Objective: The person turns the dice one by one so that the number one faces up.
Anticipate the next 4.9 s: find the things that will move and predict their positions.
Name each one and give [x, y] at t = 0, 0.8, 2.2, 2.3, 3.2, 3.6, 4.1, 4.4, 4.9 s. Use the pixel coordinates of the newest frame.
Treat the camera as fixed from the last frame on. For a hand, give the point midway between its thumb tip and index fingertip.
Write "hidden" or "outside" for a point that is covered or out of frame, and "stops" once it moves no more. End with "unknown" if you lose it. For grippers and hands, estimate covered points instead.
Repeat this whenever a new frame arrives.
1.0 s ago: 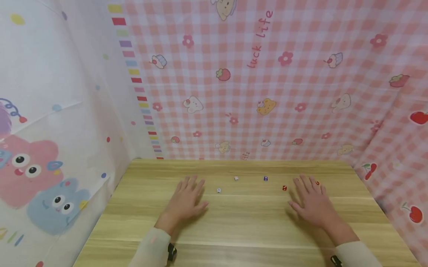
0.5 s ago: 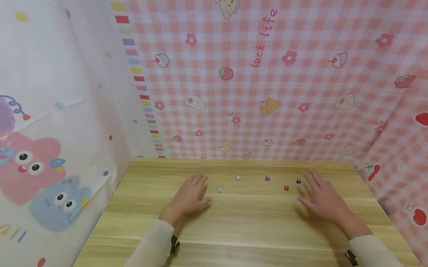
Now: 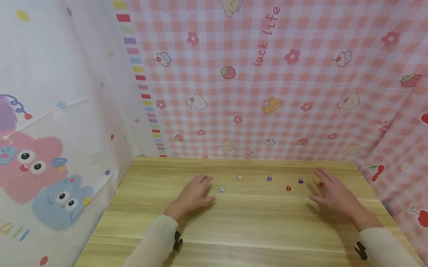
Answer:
left hand: [213, 185] [219, 186] [222, 188] stops
right hand: [305, 181] [314, 181] [313, 182] stops

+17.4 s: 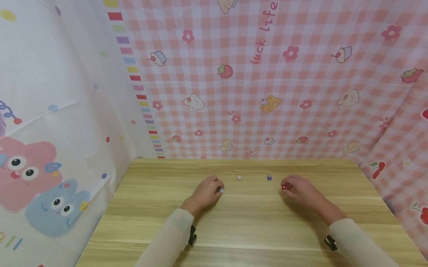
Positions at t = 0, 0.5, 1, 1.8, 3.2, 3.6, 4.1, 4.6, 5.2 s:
red die: [284, 187] [267, 190] [257, 195] [252, 198] stops
right hand: [278, 186] [262, 189] [252, 195] [248, 198] [269, 182] [290, 173] [297, 177] stops

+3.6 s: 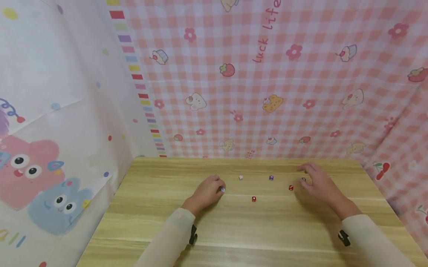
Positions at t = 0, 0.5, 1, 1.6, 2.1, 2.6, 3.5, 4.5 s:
right hand: [293, 173] [299, 177] stops

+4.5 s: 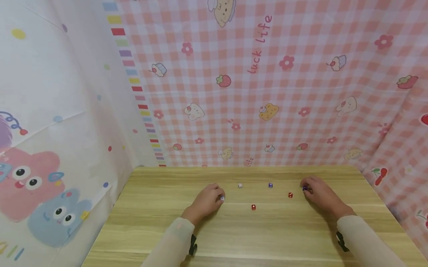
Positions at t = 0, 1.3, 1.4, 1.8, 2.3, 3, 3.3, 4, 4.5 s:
blue die: [305, 188] [306, 189] [306, 189] [306, 189] [306, 189] [298, 190] [290, 193] [275, 203] [269, 205]
right hand: [297, 186] [297, 187] [297, 187] [297, 187] [298, 187] [291, 188] [283, 191] [269, 201] [265, 203]

